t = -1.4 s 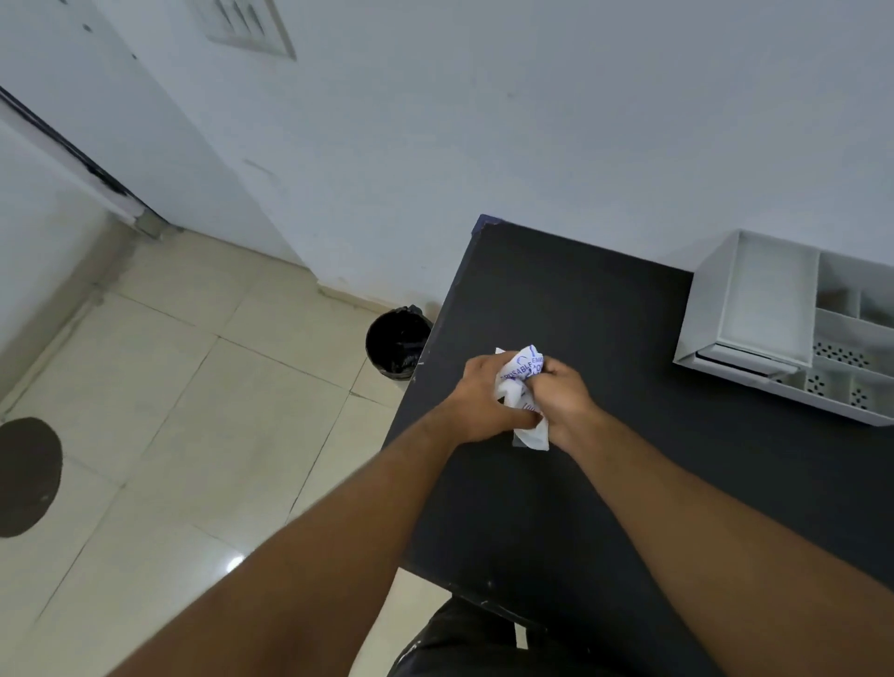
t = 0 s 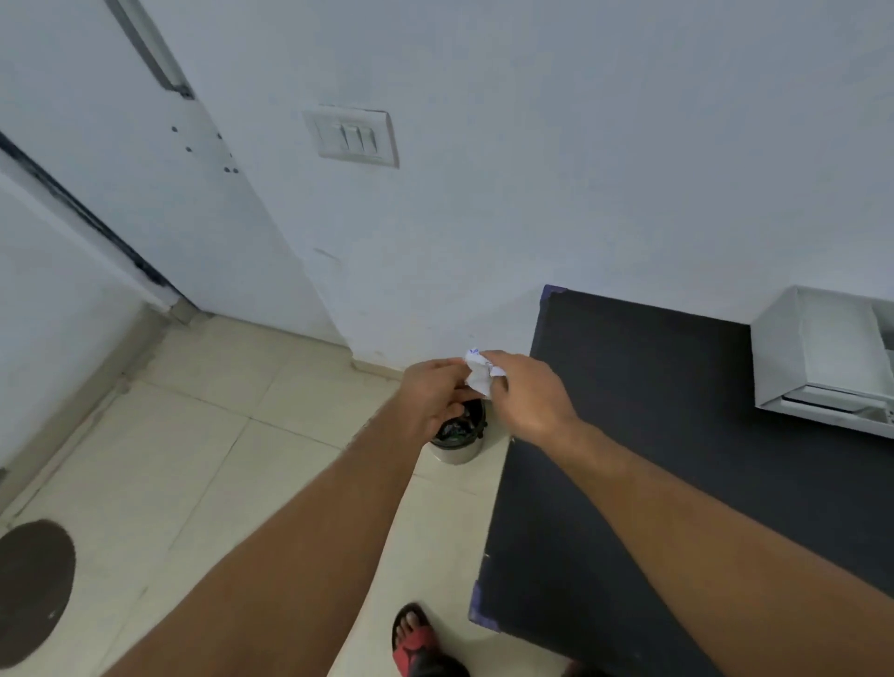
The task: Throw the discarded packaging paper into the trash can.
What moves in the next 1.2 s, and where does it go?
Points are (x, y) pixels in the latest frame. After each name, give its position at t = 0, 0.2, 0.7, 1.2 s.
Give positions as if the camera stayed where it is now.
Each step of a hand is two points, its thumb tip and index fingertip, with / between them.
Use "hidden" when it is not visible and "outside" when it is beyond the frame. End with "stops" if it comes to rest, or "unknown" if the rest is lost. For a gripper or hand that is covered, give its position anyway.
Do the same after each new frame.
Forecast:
crumpled white packaging paper with blue print: (481, 371) (438, 362) (439, 330) (440, 370)
left hand: (478, 372)/(481, 371) (444, 346)/(436, 359) (424, 322)/(432, 334) (413, 362)/(417, 367)
right hand: (501, 372)/(476, 351) (442, 388)/(443, 336) (431, 335)/(441, 315) (438, 373)/(443, 368)

